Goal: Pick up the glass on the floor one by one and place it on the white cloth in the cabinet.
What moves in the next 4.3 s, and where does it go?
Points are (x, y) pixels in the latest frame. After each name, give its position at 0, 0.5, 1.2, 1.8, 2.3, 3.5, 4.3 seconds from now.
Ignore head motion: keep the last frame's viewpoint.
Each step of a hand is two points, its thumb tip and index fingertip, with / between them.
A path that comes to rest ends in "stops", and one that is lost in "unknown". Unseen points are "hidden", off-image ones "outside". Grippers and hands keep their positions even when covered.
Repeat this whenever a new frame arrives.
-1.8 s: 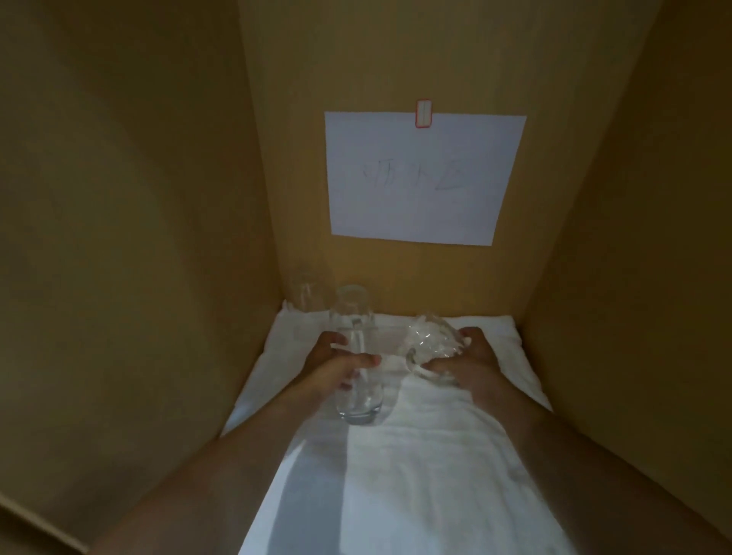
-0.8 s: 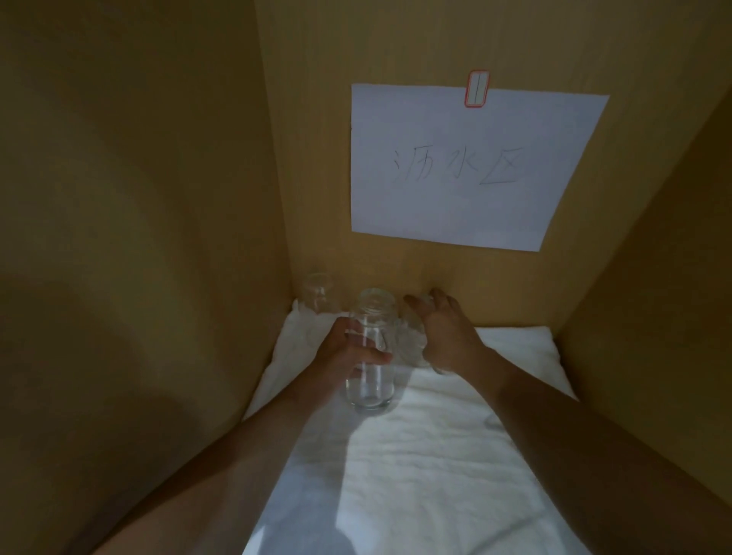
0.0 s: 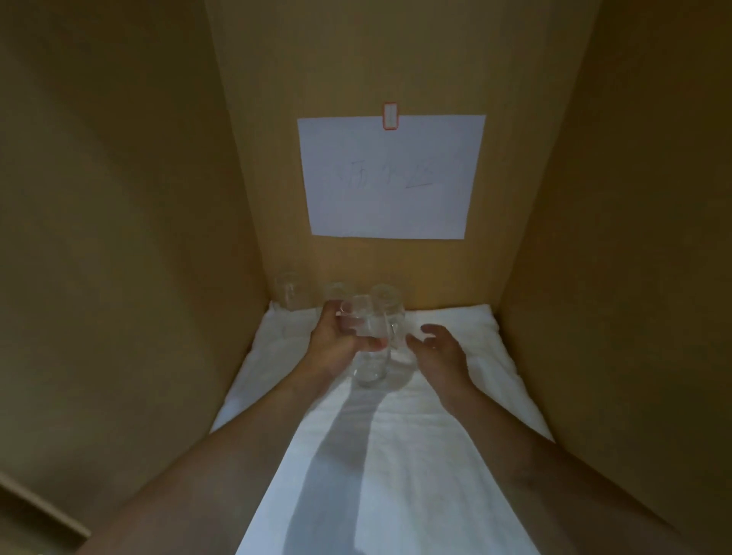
tall clear glass tumbler: (366, 340) (426, 345) (446, 302) (425, 301) stops
left hand: (385, 347)/(356, 313) (439, 361)/(414, 317) (380, 349)/(363, 313) (370, 347)/(361, 313) (373, 350)/(362, 314) outside/(224, 499) outside
right hand: (405, 335)/(418, 328) (453, 343)/(432, 351) (425, 315)/(437, 274) (408, 317)/(413, 274) (415, 334)/(422, 283) (290, 547)/(304, 466) outside

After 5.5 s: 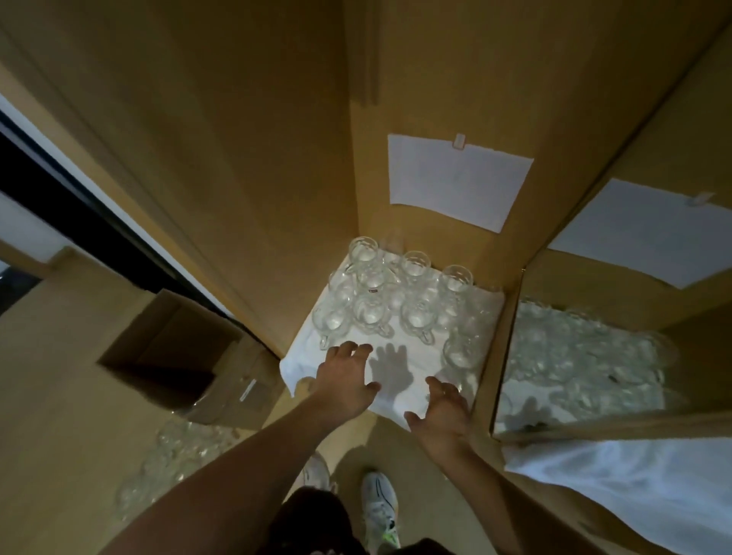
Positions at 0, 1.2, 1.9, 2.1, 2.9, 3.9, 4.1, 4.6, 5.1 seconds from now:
clear rounded glass tumbler: (451, 379) (451, 379) (445, 398) (446, 402) (433, 394) (451, 204) (466, 180) (559, 250) hidden
dimpled glass mug with handle: (462, 351) (462, 351) (462, 351) (460, 352) (417, 336) (311, 152) (258, 123) (274, 120) outside
left hand: (380, 381)/(368, 343) (433, 357)/(437, 331) (455, 375)/(459, 333) (454, 372)/(459, 334) (415, 366)/(415, 321) (354, 178)/(298, 91) (309, 108)/(237, 6) (294, 42)/outside unknown
right hand: (407, 405)/(430, 372) (424, 386)/(470, 388) (427, 392)/(462, 400) (428, 397)/(462, 406) (410, 391)/(446, 389) (421, 172)/(501, 149) (410, 109)/(545, 77) (559, 98)/outside unknown

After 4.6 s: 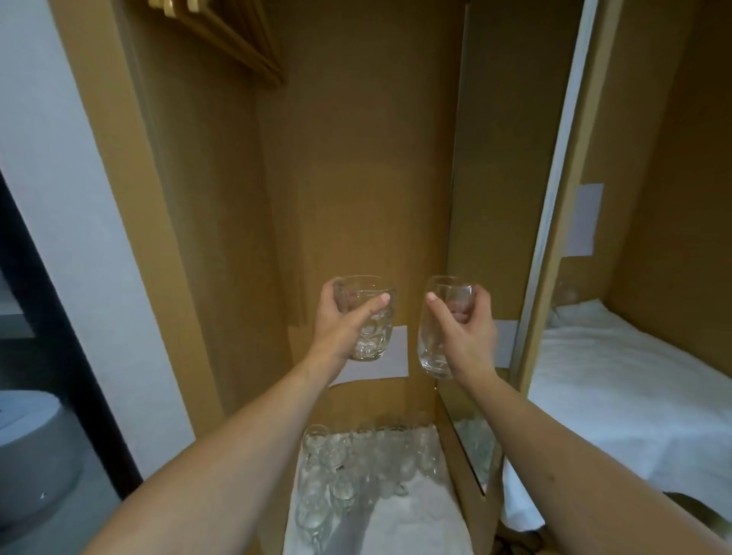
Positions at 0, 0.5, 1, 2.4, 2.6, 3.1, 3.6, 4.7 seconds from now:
clear rounded glass tumbler: (446, 326) (572, 394) outside outside (703, 362) (656, 349) (626, 337) (606, 297)
dimpled glass mug with handle: (365, 317) (464, 360) (666, 397) (663, 346) (637, 342) (612, 335) (605, 321) (601, 321)
left hand: (387, 297)/(349, 277) (493, 344)/(463, 312) (721, 377)/(641, 330) (697, 338)/(624, 313) (667, 337)/(599, 318) (631, 342)/(586, 323) (618, 328)/(576, 314) (611, 332)/(569, 318)
right hand: (433, 295)/(467, 281) (563, 349)/(594, 351) outside (722, 336)/outside (688, 333)/(716, 339) (645, 328)/(668, 330) (617, 337)/(634, 325) (605, 307)/(613, 278)

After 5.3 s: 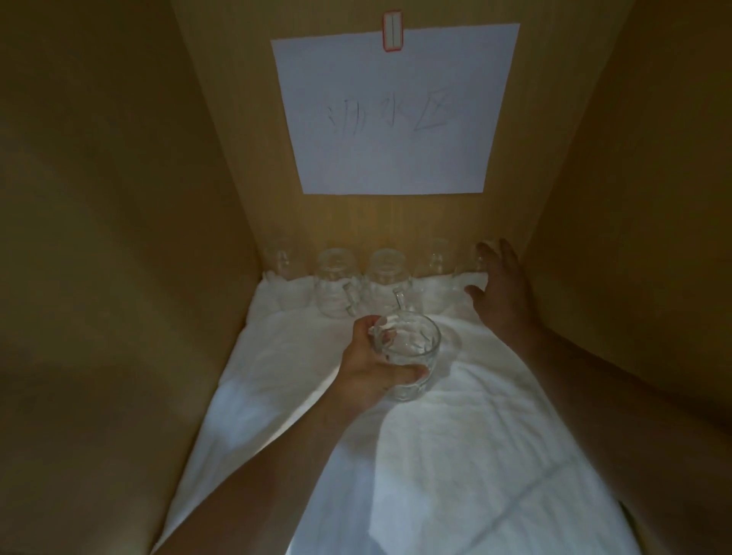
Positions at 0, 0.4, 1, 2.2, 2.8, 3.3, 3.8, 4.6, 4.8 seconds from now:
dimpled glass mug with handle: (404, 354) (404, 357) (357, 356) (278, 316) (277, 319) (270, 329) (270, 329) hidden hidden
left hand: (427, 377)/(389, 325) (430, 389)/(387, 330) (336, 325)/(354, 351) (296, 405)/(283, 383) (299, 431)/(282, 404) (241, 540)/(230, 490) outside outside outside
right hand: (470, 289)/(481, 246) (474, 305)/(505, 267) (336, 392)/(370, 335) (254, 326)/(270, 288) (281, 353)/(293, 292) (273, 489)/(297, 413) outside outside outside

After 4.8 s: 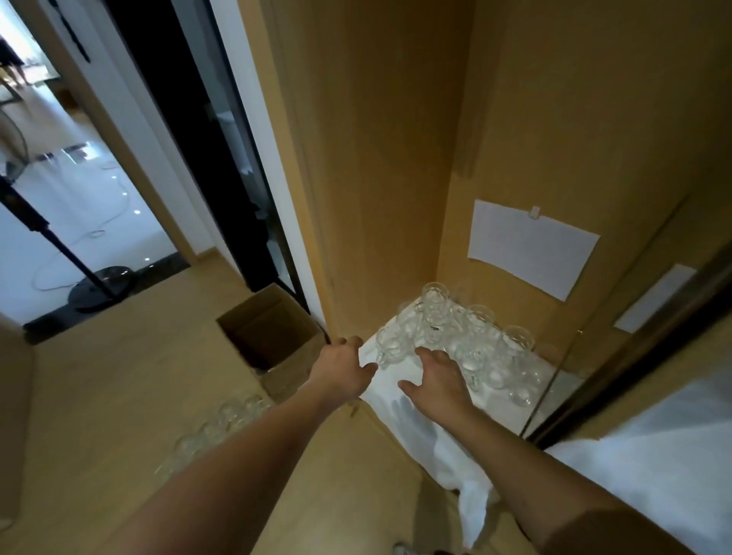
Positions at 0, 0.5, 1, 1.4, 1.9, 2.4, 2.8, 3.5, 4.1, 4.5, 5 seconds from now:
dimpled glass mug with handle: (392, 344) (392, 344) (392, 344) (392, 344) (392, 344) (388, 346) (389, 339) (413, 247) (405, 213) (402, 240) (439, 363)
dimpled glass mug with handle: hidden (426, 343) (426, 343) (426, 343) (426, 343) (427, 347) (427, 353) (450, 278) (453, 254) (466, 294) (542, 487)
left hand: (376, 359)/(360, 340) (365, 340)/(354, 327) (359, 335)/(355, 327) (377, 342)/(369, 338) (386, 350)/(374, 348) (389, 359)/(384, 363) (387, 346)/(382, 354) (400, 248)/(395, 258) (374, 208)/(366, 227) (367, 238)/(358, 258) (396, 364)/(384, 394)
right hand: (399, 380)/(418, 349) (389, 363)/(412, 346) (383, 366)/(414, 358) (406, 364)/(430, 365) (419, 363)/(445, 364) (420, 365)/(425, 370) (415, 371)/(418, 374) (453, 288)/(441, 297) (465, 268)/(447, 286) (480, 314)/(466, 340) (580, 547)/outside

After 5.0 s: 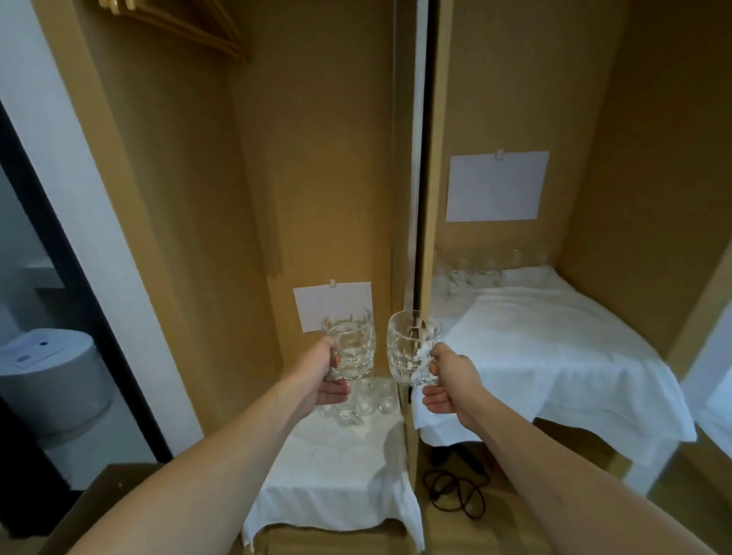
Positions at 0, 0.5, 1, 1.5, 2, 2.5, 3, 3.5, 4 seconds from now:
dimpled glass mug with handle: (349, 344) (452, 350) (502, 321) (484, 310) (484, 305) (486, 303) (484, 304) (483, 295) (485, 291)
dimpled glass mug with handle: (413, 347) (520, 359) (560, 328) (545, 312) (538, 303) (531, 300) (526, 304) (529, 289) (531, 283)
left hand: (334, 347)/(337, 364) (442, 354)/(443, 370) (496, 321)/(496, 333) (479, 313)/(483, 323) (485, 312)/(494, 324) (501, 307)/(502, 319) (505, 319)/(479, 303) (506, 309)/(474, 291) (495, 295)/(474, 269)
right hand: (432, 351)/(435, 373) (537, 367)/(544, 385) (575, 333)/(572, 350) (558, 317)/(552, 335) (546, 312)/(544, 324) (545, 306)/(547, 317) (537, 323)/(521, 304) (537, 301)/(530, 289) (528, 291)/(528, 266)

